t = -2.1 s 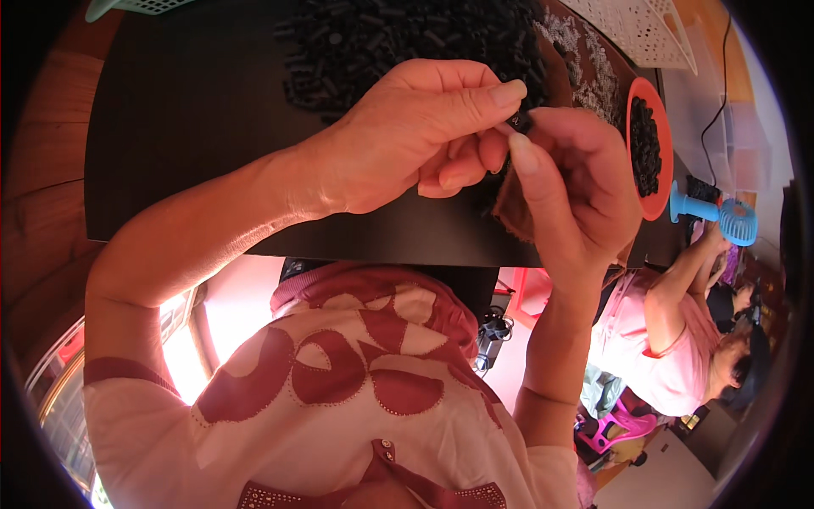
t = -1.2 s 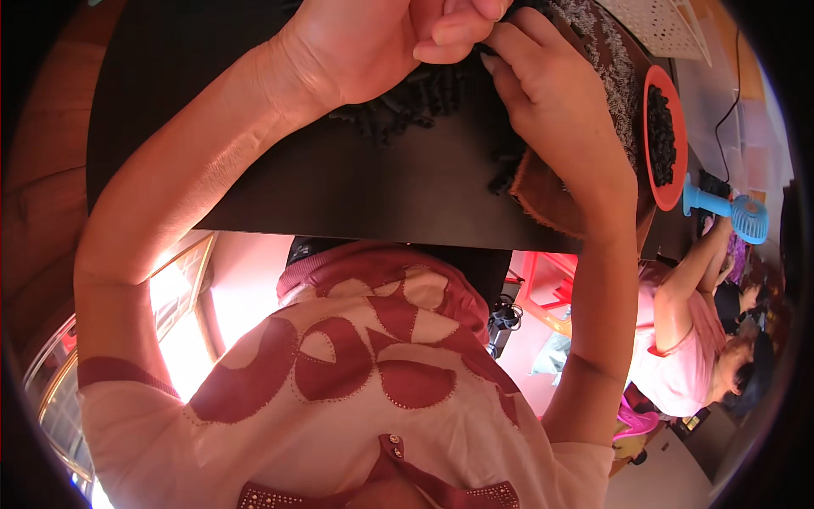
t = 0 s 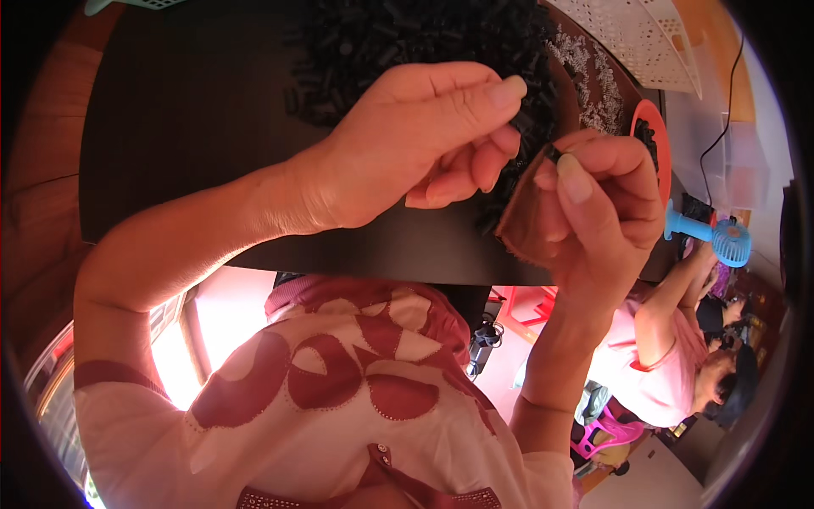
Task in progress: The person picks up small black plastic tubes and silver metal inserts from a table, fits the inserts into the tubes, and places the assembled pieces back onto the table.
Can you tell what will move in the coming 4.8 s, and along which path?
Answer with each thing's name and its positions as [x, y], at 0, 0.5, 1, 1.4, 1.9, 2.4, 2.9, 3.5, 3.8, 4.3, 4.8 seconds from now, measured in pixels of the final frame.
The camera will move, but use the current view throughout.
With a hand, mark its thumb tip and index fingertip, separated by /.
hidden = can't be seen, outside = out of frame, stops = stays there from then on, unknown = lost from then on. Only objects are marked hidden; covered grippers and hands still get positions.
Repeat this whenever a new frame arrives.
black plastic tube: [515, 116] [523, 136] [522, 143] [520, 142] [510, 147] [521, 165] [525, 192] [528, 203] [664, 170] hidden hidden
small black plastic plunger: [553, 154] [537, 158] [529, 165] [527, 163] [509, 161] [522, 186] [519, 203] [523, 212] hidden hidden hidden
left hand: [504, 77]/[519, 127] [514, 101]/[516, 146] [518, 95]/[483, 164] [521, 95]/[478, 171] [525, 96]/[492, 168] [535, 118]/[505, 171] [551, 147]/[512, 203] [569, 153]/[501, 215] [512, 71]/[464, 171] outside/[441, 109] outside/[440, 83]
right hand: [576, 167]/[571, 158] [552, 166]/[564, 161] [540, 177]/[556, 177] [533, 177]/[553, 173] [515, 171]/[537, 166] [513, 197]/[537, 190] [491, 200]/[524, 159] [487, 200]/[529, 189] [657, 171]/[662, 164] [557, 182]/[555, 166] [541, 128]/[538, 110]

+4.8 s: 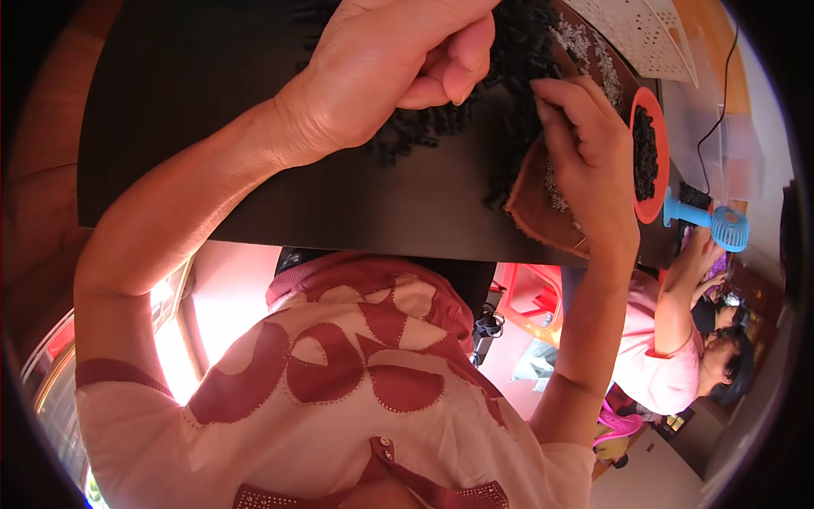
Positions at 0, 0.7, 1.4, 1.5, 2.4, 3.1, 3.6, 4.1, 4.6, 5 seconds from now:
black plastic tube: hidden hidden [514, 101] [513, 94] [558, 159] [531, 117] [509, 139] [531, 163] [530, 128] [536, 109]
left hand: outside/[457, 49] outside/[460, 48] outside/[477, 60] outside/[470, 59] [547, 101]/[529, 157] [531, 81]/[527, 113] [523, 98]/[505, 126] [539, 129]/[497, 168] [528, 86]/[515, 140] [534, 68]/[529, 116]
right hand: [548, 105]/[545, 88] [524, 90]/[523, 75] [526, 105]/[523, 93] [522, 97]/[523, 86] [549, 160]/[600, 115] [523, 133]/[553, 126] [515, 140]/[542, 127] [520, 156]/[547, 160] [555, 176]/[569, 165] [627, 182]/[628, 179]

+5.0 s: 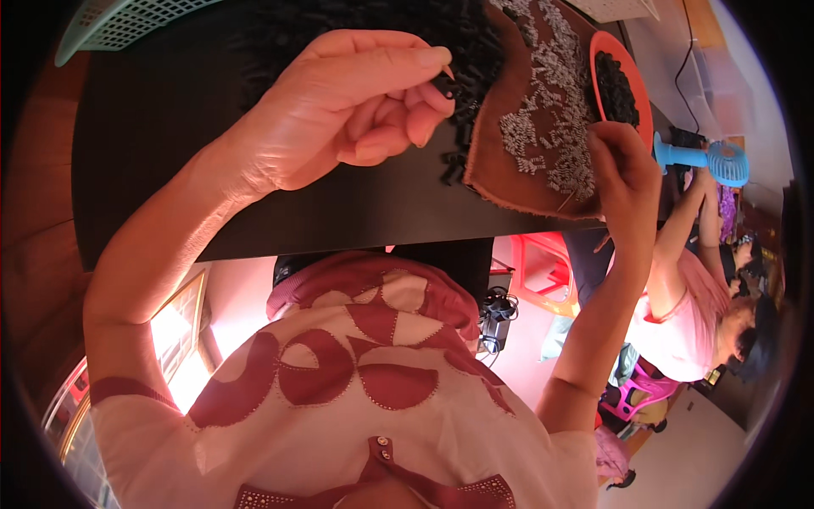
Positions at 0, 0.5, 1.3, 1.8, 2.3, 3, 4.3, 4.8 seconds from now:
black plastic tube: [445, 85] [432, 75] [423, 51] [421, 48] [409, 42] [393, 36] [411, 71] [408, 78]
small black plastic plunger: hidden hidden hidden hidden hidden [453, 63] [428, 86] [414, 94]
left hand: [428, 45]/[439, 95] [413, 37]/[430, 85] [398, 25]/[433, 71] [400, 22]/[419, 75] outside/[396, 43] [376, 4]/[398, 51] [410, 29]/[387, 84] [416, 33]/[389, 92]
right hand: [595, 137]/[595, 134] [563, 110]/[567, 104] [466, 55]/[460, 34] [445, 60]/[445, 38] [484, 53]/[480, 47] [458, 73]/[459, 66] [442, 106]/[442, 90] [426, 114]/[425, 98]

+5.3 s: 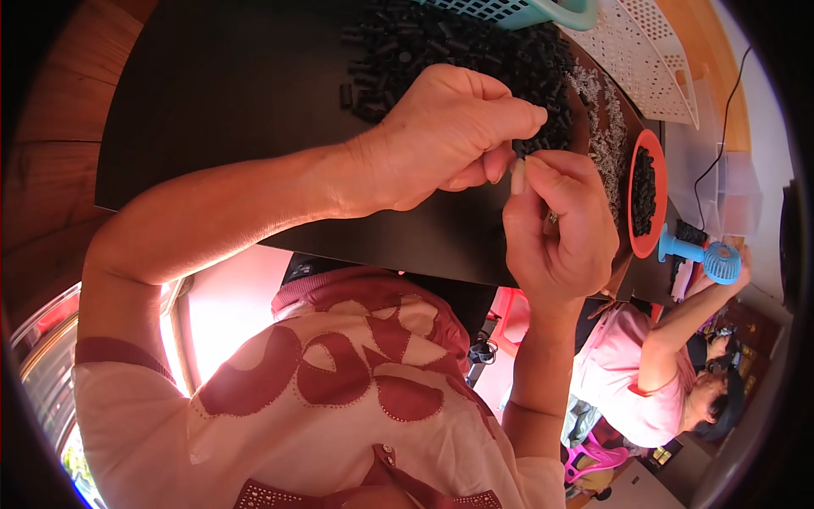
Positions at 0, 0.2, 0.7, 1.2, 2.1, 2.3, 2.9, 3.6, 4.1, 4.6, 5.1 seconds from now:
black plastic tube: [524, 145] [519, 145] [540, 163] [547, 163] [550, 166] [549, 167] [549, 176] [554, 204] [539, 189] [540, 213] [539, 238]
small black plastic plunger: [521, 155] [519, 155] [541, 173] [549, 178] [547, 179] [546, 179] [547, 184] [548, 217] [533, 204] [534, 222] [532, 244]
left hand: [542, 108]/[512, 144] [543, 108]/[509, 144] [565, 127]/[530, 165] [559, 122]/[532, 169] [561, 128]/[523, 177] [559, 129]/[524, 178] [557, 143]/[534, 187] [574, 169]/[532, 218] [547, 157]/[544, 187] [559, 175]/[516, 204] [552, 192]/[510, 221]
right hand: [518, 173]/[535, 162] [513, 171]/[529, 163] [530, 187]/[550, 183] [535, 196]/[558, 191] [525, 197]/[556, 186] [528, 189]/[555, 188] [531, 192]/[559, 192] [530, 210]/[562, 163] [530, 198]/[556, 158] [516, 212]/[541, 187] [517, 241]/[545, 228]

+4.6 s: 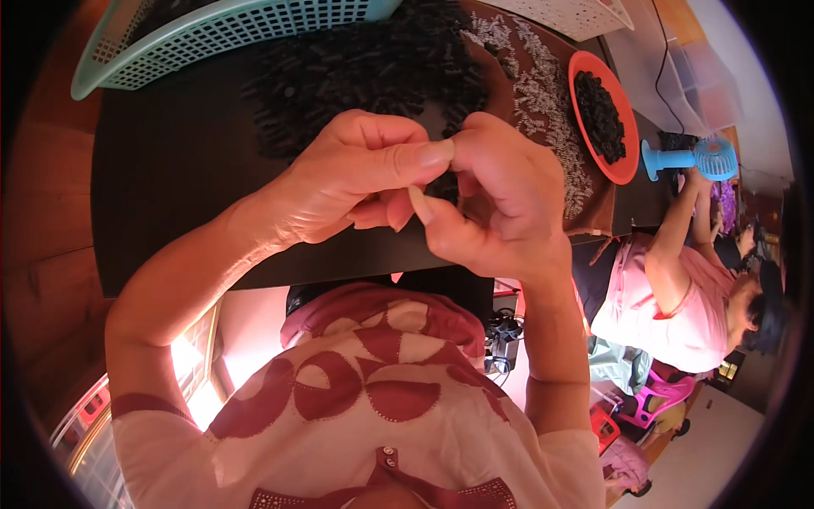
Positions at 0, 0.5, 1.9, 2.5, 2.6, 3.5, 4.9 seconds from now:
black plastic tube: [441, 182] [447, 207] hidden hidden hidden hidden hidden
small black plastic plunger: [438, 193] [442, 216] hidden hidden hidden hidden hidden
black plastic tube: hidden hidden hidden [433, 115] [435, 113] [412, 122] [407, 102]
left hand: [442, 138]/[417, 183] [439, 158]/[415, 202] [287, 19]/[346, 88] [283, 23]/[356, 87] [295, 29]/[353, 87] [399, 88]/[413, 123] [383, 76]/[406, 110]
right hand: [417, 191]/[431, 157] [424, 219]/[450, 195] [463, 96]/[453, 82] [446, 116]/[439, 102] [447, 117]/[441, 103] [408, 142]/[421, 115] [484, 117]/[480, 101]

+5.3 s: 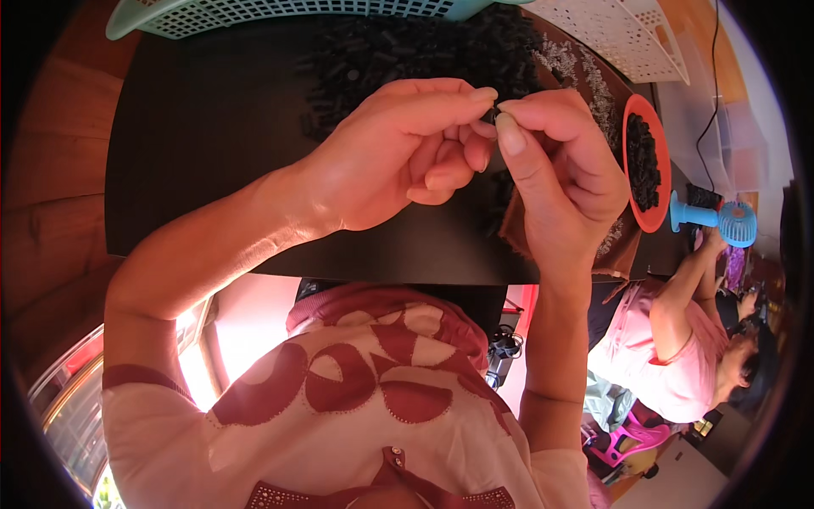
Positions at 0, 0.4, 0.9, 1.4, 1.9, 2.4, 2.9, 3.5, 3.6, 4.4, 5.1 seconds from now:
black plastic tube: [491, 115] [495, 104] [463, 49] [453, 44] [442, 48] [435, 49] [448, 55] [463, 61] [464, 62] [474, 94] [488, 112]
small black plastic plunger: hidden hidden hidden hidden hidden hidden hidden hidden [497, 123] [507, 125] [521, 137]
left hand: [477, 84]/[481, 128] [482, 68]/[492, 121] [438, 27]/[459, 61] [417, 24]/[429, 54] [422, 27]/[433, 62] [411, 27]/[422, 60] [419, 28]/[431, 68] [431, 38]/[447, 75] [429, 39]/[446, 73] [455, 63]/[463, 103] [476, 74]/[482, 112]
right hand: [509, 130]/[509, 112] [501, 110]/[508, 108] [533, 146]/[534, 135] [516, 127]/[500, 109] [534, 144]/[528, 128] [522, 134]/[514, 118] [503, 120]/[501, 107] [508, 128]/[505, 117] [509, 131]/[507, 120] [513, 130]/[522, 129] [541, 129]/[540, 129]

